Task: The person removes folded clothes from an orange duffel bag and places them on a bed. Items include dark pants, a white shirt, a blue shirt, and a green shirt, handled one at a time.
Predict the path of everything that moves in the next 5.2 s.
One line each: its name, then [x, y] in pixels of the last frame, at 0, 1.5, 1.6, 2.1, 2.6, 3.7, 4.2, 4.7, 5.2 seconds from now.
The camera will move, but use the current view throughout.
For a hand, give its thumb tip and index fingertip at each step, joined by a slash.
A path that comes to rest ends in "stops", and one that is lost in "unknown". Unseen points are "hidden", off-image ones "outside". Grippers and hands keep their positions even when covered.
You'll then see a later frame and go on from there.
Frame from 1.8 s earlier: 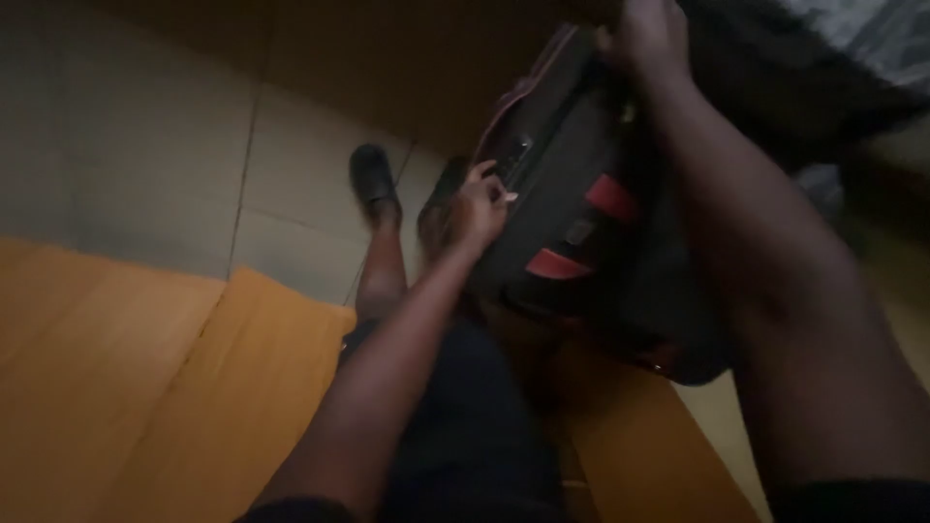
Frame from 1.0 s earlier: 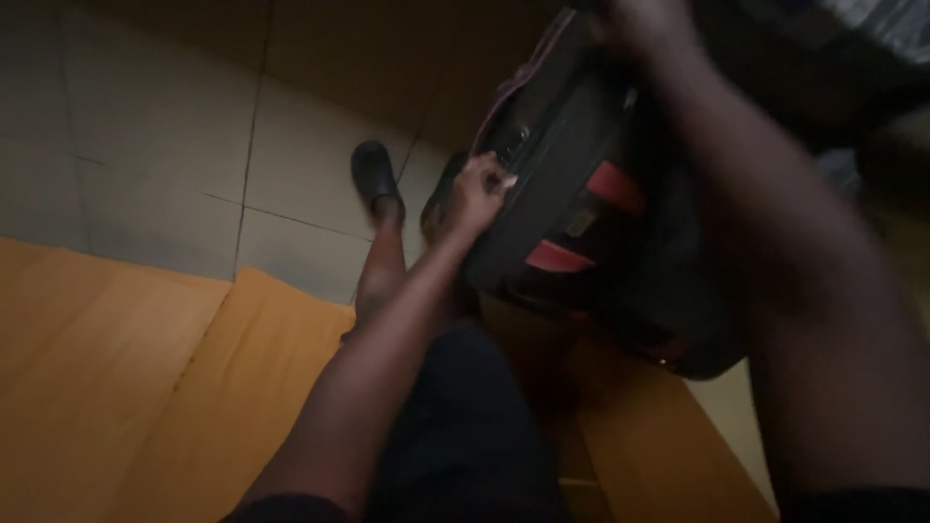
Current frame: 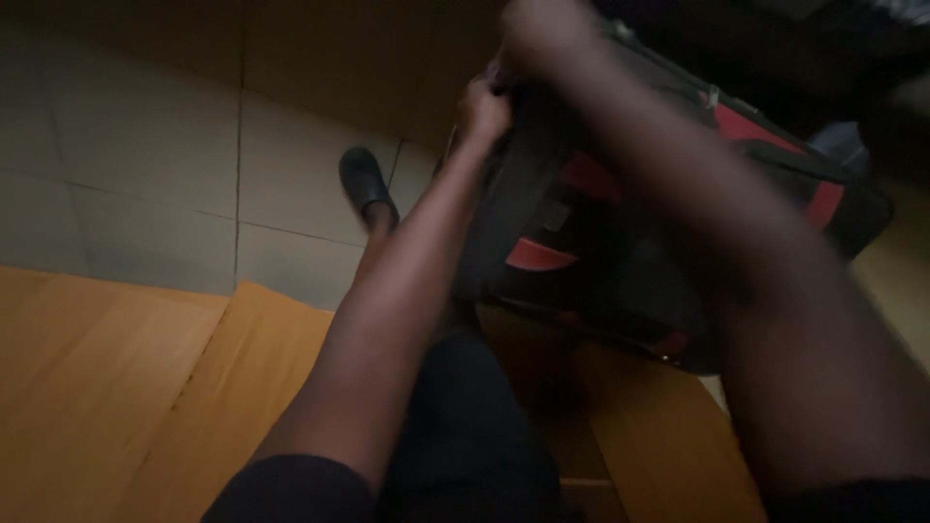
black suitcase with red trim: [654, 203] [643, 168] [641, 167] [625, 108] stops
left hand: [510, 83]/[502, 81] [473, 232]/[443, 194] [479, 234]/[446, 193] [452, 189]/[449, 178] [468, 208]/[473, 198] outside outside unknown

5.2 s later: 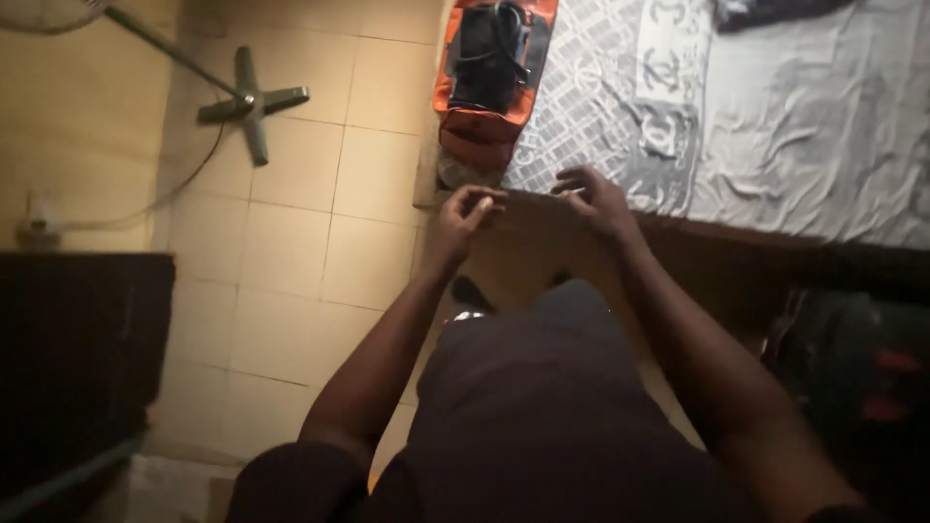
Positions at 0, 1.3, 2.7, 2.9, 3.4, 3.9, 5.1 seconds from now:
orange duffel bag: [491, 80] [494, 40] [488, 53] [500, 71] [524, 83] stops
folded black garment: [487, 58] [487, 58] [475, 54] [493, 77] [502, 100] [504, 105] [557, 86]
folded blue garment: hidden hidden [513, 44] [529, 65] [501, 153] [489, 157] hidden
left hand: [487, 202]/[493, 197] [497, 73]/[500, 43] [422, 15]/[431, 30] [399, 48]/[406, 55] [404, 97]/[399, 81] [487, 103]/[463, 96] [533, 87]/[561, 102]
right hand: [564, 194]/[561, 178] [521, 80]/[520, 35] [555, 46]/[557, 45] [582, 64]/[584, 59] [620, 113]/[630, 104] [511, 116]/[537, 104] [574, 88]/[617, 44]

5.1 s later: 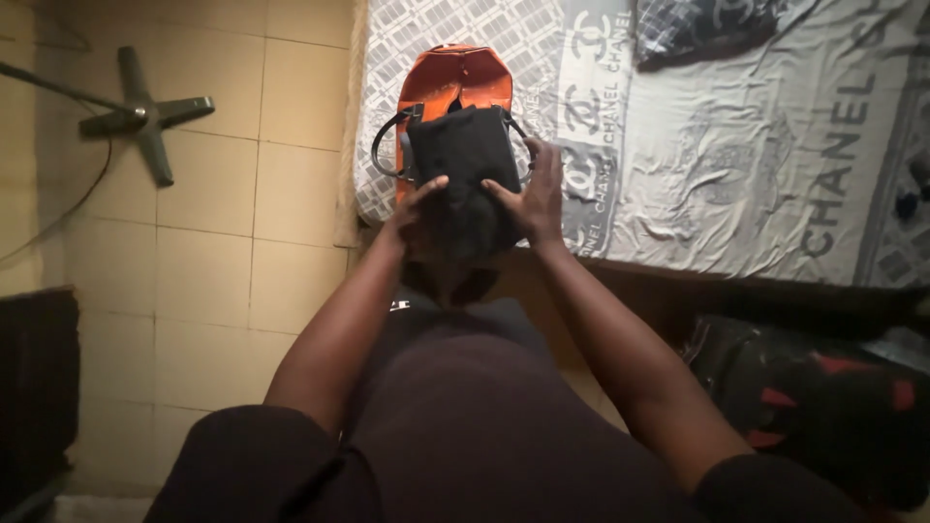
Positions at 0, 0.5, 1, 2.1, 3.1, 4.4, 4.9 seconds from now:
folded black garment: [465, 177] [509, 186] [541, 190] [648, 282] [682, 223] [651, 140] [632, 165]
folded blue garment: hidden [445, 153] [438, 227] hidden [615, 153] hidden [618, 133]
left hand: [439, 179]/[472, 190] [486, 213]/[495, 176] [425, 221]/[436, 211] [613, 264]/[641, 262] [607, 143]/[603, 145] [637, 114]/[645, 129] [610, 157]/[599, 150]
right hand: [483, 182]/[526, 140] [524, 206]/[522, 171] [548, 212]/[548, 192] [671, 302]/[678, 248] [694, 230]/[691, 226] [643, 175]/[644, 171] [629, 212]/[656, 201]

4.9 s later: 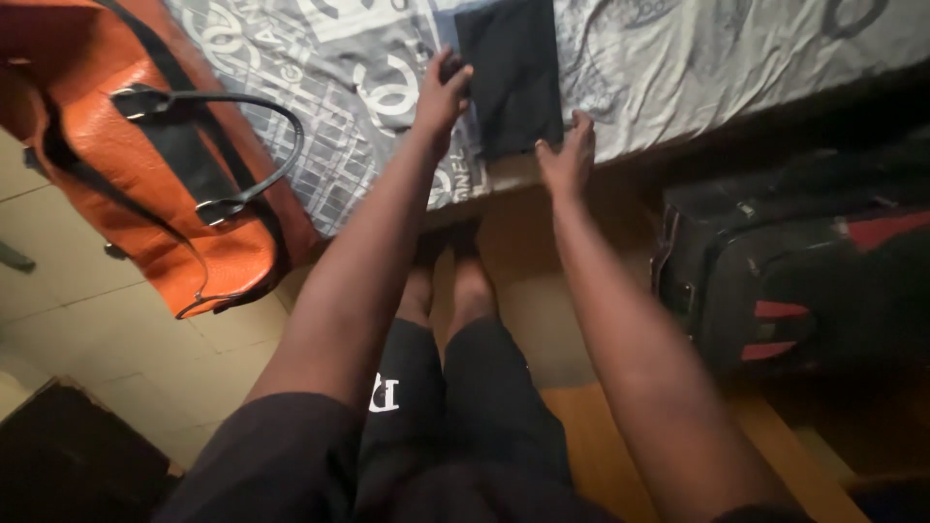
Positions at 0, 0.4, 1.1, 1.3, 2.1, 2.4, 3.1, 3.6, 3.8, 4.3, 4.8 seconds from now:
orange duffel bag: [153, 157] [153, 157] [153, 157] [153, 157] [153, 157] [153, 157] [138, 37] [115, 59] [99, 87] stops
folded black garment: [511, 76] outside stops
folded black garment: hidden hidden hidden hidden hidden hidden outside [67, 58] [109, 86] [3, 164] outside
left hand: [469, 74]/[453, 52] [452, 239]/[449, 206] [330, 397]/[334, 369] [235, 424]/[236, 397] [114, 404]/[113, 380] [80, 303]/[49, 263] [4, 86]/outside [55, 64]/[56, 76] [104, 99]/[86, 96] outside outside
right hand: [538, 143]/[572, 112] [472, 220]/[479, 175] [339, 378]/[323, 351] [270, 390]/[256, 363] [172, 349]/[159, 326] [143, 255]/[126, 227] [142, 119]/[132, 50] [127, 102]/[145, 21] [131, 106]/[154, 39] outside/[16, 135] [5, 397]/[1, 327]

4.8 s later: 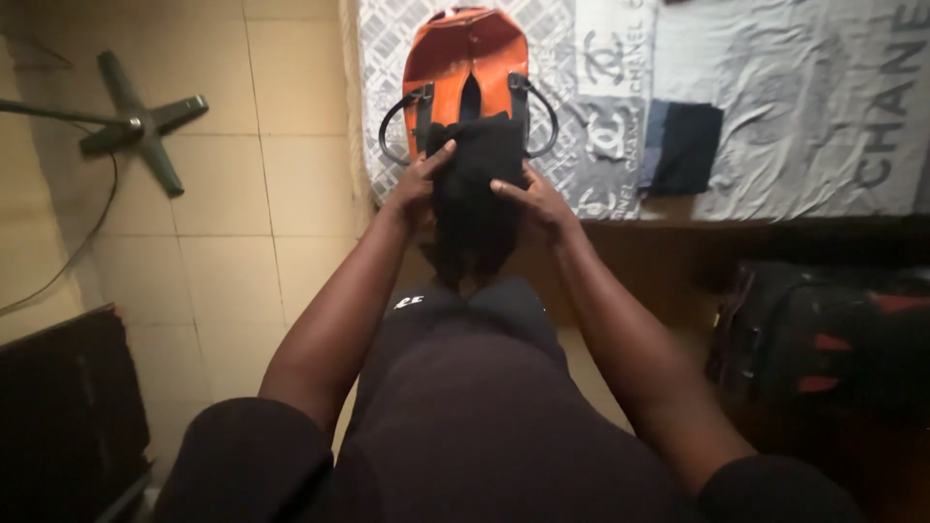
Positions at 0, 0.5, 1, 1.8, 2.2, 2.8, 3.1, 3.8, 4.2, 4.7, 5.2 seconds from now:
folded black garment: [477, 189] [564, 217] [567, 234] [565, 292] [608, 302] [737, 303] [724, 256] [707, 250] [819, 267] [843, 227] [902, 250]
left hand: [456, 145]/[476, 146] [526, 174]/[542, 165] [531, 195]/[547, 172] [552, 241]/[541, 197] [605, 258]/[602, 240] [675, 240]/[699, 238] [662, 231]/[656, 216] [624, 227]/[635, 208] [703, 232]/[728, 238] [806, 222]/[847, 206] [857, 269]/[921, 236]
right hand: [499, 184]/[494, 162] [576, 234]/[586, 182] [586, 264]/[573, 233] [592, 276]/[603, 255] [640, 297]/[646, 267] [796, 270]/[793, 260] [798, 259]/[795, 245] [791, 269]/[812, 264] [823, 254]/[828, 239] [927, 235]/[881, 234] [929, 224]/[918, 196]

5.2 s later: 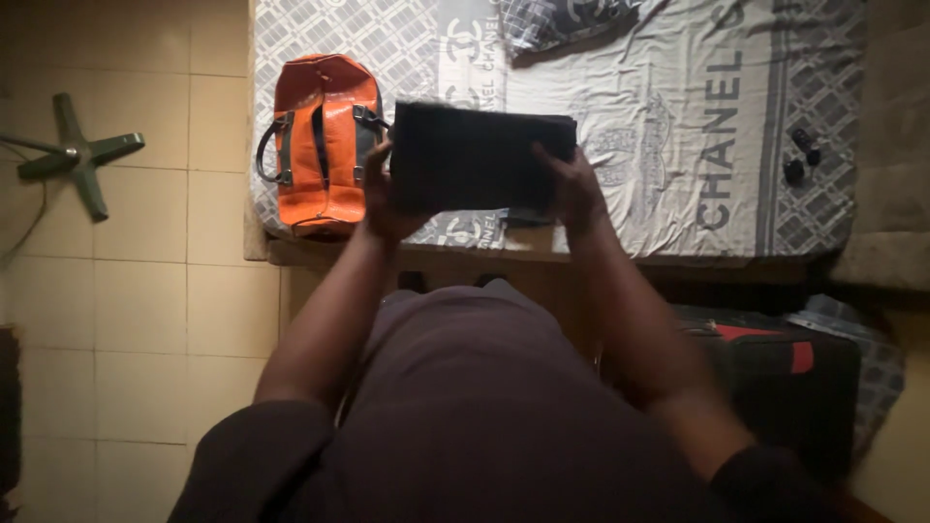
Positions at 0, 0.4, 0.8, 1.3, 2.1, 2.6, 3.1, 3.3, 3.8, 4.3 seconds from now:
folded black garment: [480, 157] [484, 156] [498, 138] [456, 150] [455, 176] [485, 174] [495, 166] [495, 162] [495, 146] [495, 146]
left hand: [380, 141]/[438, 121] [431, 177]/[435, 172] [422, 154]/[428, 93] [436, 136]/[436, 113] [428, 129]/[448, 138] [467, 148]/[475, 155] [475, 151]/[475, 157] [477, 154]/[473, 151] [499, 175]/[508, 166] [497, 169]/[501, 145]
right hand: [538, 155]/[538, 136] [549, 180]/[541, 148] [557, 167]/[597, 114] [501, 191]/[511, 146] [471, 185]/[472, 172] [491, 194]/[498, 183] [507, 187]/[516, 185] [511, 178]/[518, 175] [488, 203]/[497, 182] [485, 188]/[496, 164]

